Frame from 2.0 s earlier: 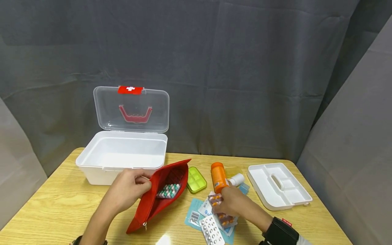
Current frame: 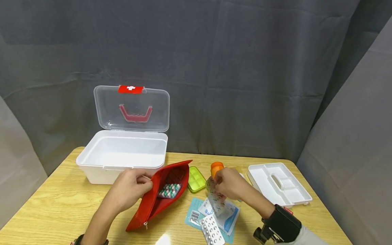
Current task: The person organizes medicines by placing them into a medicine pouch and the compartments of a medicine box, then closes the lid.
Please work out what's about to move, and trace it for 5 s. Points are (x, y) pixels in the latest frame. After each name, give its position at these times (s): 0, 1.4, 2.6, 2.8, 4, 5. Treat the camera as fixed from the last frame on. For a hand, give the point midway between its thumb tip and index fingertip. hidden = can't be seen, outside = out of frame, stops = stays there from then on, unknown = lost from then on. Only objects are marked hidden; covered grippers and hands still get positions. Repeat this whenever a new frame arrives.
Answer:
blister pack of orange capsules: (216, 196) (183, 182) (172, 183) (171, 182) stops
right hand: (222, 185) (195, 172) (185, 175) (184, 175) (186, 175) (200, 194)

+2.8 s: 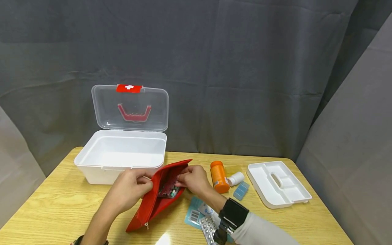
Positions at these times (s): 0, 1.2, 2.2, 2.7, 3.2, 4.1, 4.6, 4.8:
silver blister pack of round pills: (209, 230) (209, 230) (209, 230) (212, 231) (211, 231) (210, 227) (207, 221) (204, 215)
right hand: (184, 174) (186, 175) (200, 193) (215, 214) (216, 216) (216, 213) (213, 207) (212, 202)

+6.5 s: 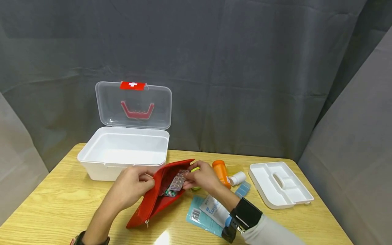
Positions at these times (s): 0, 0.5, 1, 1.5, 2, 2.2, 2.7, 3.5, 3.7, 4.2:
silver blister pack of round pills: (179, 180) (174, 179) (173, 179) (170, 180) stops
right hand: (191, 170) (188, 169) (188, 169) (188, 169) (188, 170) (190, 169) (197, 171) (213, 189) (216, 194) (216, 204)

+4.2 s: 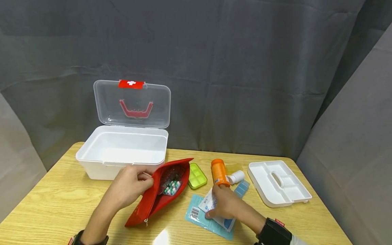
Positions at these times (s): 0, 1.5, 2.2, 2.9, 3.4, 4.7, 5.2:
white surgical gauze packet: (218, 209) (219, 206) (226, 191) (220, 195) (212, 193) (185, 185) (180, 182)
right hand: (215, 203) (221, 204) (228, 189) (229, 184) (225, 183) (203, 179) (198, 176)

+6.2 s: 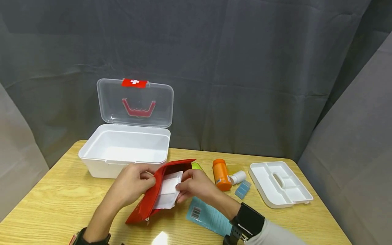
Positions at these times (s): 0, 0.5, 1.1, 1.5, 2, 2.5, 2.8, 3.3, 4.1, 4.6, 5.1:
white surgical gauze packet: (168, 190) (164, 194) stops
right hand: (183, 183) (178, 183) (176, 185) (174, 186) (173, 189) (181, 184) (196, 183) (210, 200) (215, 206) (217, 207) (219, 210)

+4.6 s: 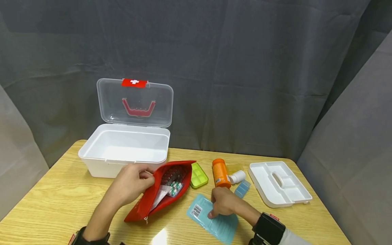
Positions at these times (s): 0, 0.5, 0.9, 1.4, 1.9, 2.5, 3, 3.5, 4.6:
light blue flat packet with barcode: (213, 219) (212, 222) (209, 220) (207, 219) (207, 216) (206, 217) (207, 213) (207, 207) (186, 199)
right hand: (216, 207) (218, 209) (218, 208) (216, 205) (214, 203) (213, 203) (213, 198) (213, 191) (195, 184)

